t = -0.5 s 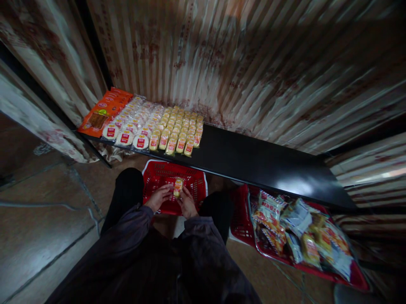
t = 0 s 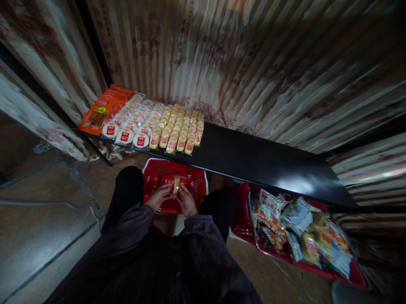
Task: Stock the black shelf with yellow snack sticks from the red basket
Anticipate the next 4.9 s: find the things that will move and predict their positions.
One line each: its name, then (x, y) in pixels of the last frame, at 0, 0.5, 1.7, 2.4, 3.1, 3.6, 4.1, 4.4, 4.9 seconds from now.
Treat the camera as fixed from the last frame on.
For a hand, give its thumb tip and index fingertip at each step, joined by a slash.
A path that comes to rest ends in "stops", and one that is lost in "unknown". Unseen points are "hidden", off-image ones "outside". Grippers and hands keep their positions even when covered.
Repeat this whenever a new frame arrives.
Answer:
yellow snack stick packet: (176, 186) (171, 186) (173, 186) (178, 185) (186, 177) (194, 170) (201, 158) (202, 152) (201, 146)
left hand: (172, 188)/(173, 185) (172, 189)/(172, 187) (170, 189)/(172, 183) (173, 189)/(174, 184) (181, 185)/(182, 179) (188, 178)/(190, 171) (193, 166)/(197, 161) (194, 163)/(199, 156) (197, 163)/(201, 153)
right hand: (179, 189)/(180, 184) (177, 189)/(177, 186) (174, 191)/(175, 188) (179, 188)/(180, 185) (186, 185)/(188, 179) (195, 177)/(196, 171) (201, 164)/(203, 161) (203, 158)/(204, 155) (203, 150)/(205, 146)

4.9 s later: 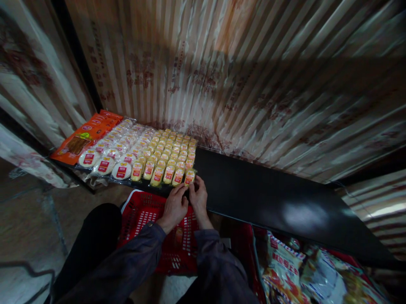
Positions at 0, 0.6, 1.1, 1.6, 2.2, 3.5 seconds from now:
left hand: (185, 199)/(190, 187) (182, 201)/(191, 189) (180, 193)/(187, 180) (181, 192)/(187, 179) stops
right hand: (192, 182)/(195, 176) (191, 179)/(194, 174) (190, 177)/(191, 175) (191, 177)/(191, 175) (190, 176)/(191, 175) (187, 192)/(186, 197)

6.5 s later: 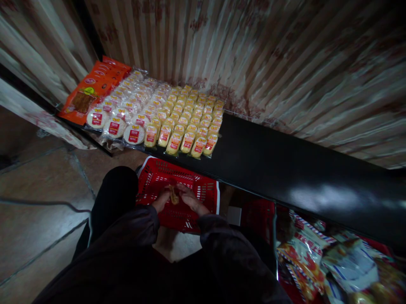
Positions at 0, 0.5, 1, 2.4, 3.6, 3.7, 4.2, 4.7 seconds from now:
yellow snack stick packet: (174, 197) (177, 193) (176, 199) (184, 186) (178, 193) (178, 194) (179, 186) (177, 185)
left hand: (175, 192)/(175, 188) (176, 188)/(178, 183) (175, 190)/(177, 189) (179, 189)/(176, 187) (168, 183)/(168, 182) (168, 183)/(167, 183) (167, 186)/(163, 183) (173, 187)/(170, 183)
right hand: (177, 193)/(175, 186) (185, 190)/(180, 184) (182, 199)/(174, 190) (185, 185)/(182, 176) (182, 189)/(184, 188) (181, 189)/(184, 189) (182, 185)/(186, 186) (181, 189)/(183, 187)

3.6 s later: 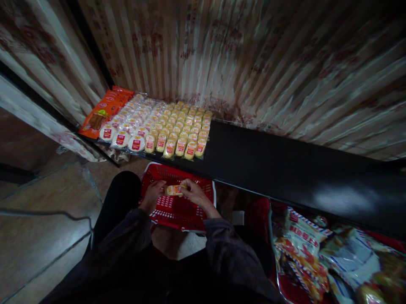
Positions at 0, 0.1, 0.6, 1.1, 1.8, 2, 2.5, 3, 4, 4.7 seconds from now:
left hand: (166, 182)/(166, 183) (166, 183)/(166, 183) (166, 186)/(163, 184) (171, 186)/(168, 183) (171, 185)/(168, 184) (172, 186)/(168, 184) (171, 186)/(169, 184) (169, 191)/(168, 185) (171, 189)/(169, 187) (171, 185)/(169, 185)
right hand: (179, 188)/(181, 188) (178, 188)/(182, 189) (179, 185)/(183, 186) (177, 188)/(180, 186) (176, 189)/(175, 190) (175, 189)/(175, 189) (175, 190)/(174, 186) (176, 188)/(175, 185) (175, 189)/(173, 186) (175, 189)/(174, 182)

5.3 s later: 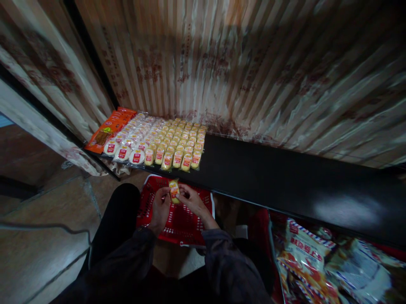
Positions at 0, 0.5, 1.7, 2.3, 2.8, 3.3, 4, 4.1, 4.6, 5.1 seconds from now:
yellow snack stick packet: (174, 191) (185, 181) (197, 162) (197, 159) (196, 160) (196, 160) (196, 161) (196, 161) (196, 159) (196, 152)
left hand: (170, 196)/(170, 191) (181, 191)/(183, 181) (190, 183)/(197, 172) (190, 172)/(195, 160) (191, 169)/(192, 157) (189, 168)/(192, 157) (188, 169)/(193, 156) (188, 168)/(193, 156) (193, 170)/(196, 158) (192, 171)/(192, 153)
right hand: (175, 195)/(174, 187) (186, 185)/(186, 175) (198, 167)/(200, 162) (197, 166)/(200, 160) (197, 165)/(202, 159) (197, 165)/(203, 159) (198, 164)/(202, 158) (197, 164)/(202, 158) (197, 163)/(205, 155) (198, 156)/(203, 147)

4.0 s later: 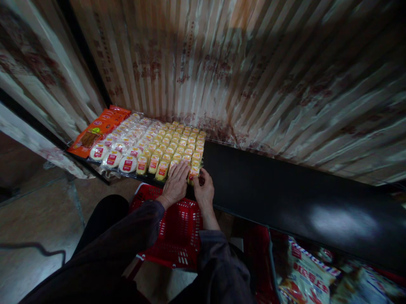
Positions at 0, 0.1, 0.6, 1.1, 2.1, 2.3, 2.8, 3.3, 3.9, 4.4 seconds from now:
yellow snack stick packet: (194, 173) (194, 173) (195, 171) (195, 163) (194, 163) (194, 170) (192, 169) (189, 164) stops
left hand: (185, 181)/(190, 167) (185, 180)/(191, 167) (190, 183)/(195, 169) (189, 183)/(190, 164) (187, 180)/(189, 165) (187, 179)/(188, 164) (185, 178)/(187, 164) (186, 178)/(187, 164) (167, 177)/(167, 164) (170, 178)/(168, 164)
right hand: (196, 176)/(200, 169) (196, 176)/(200, 169) (195, 174)/(204, 166) (197, 167)/(202, 157) (197, 166)/(202, 158) (204, 167)/(208, 161) (197, 170)/(203, 162) (196, 171)/(203, 161) (184, 172)/(189, 161) (183, 173)/(187, 160)

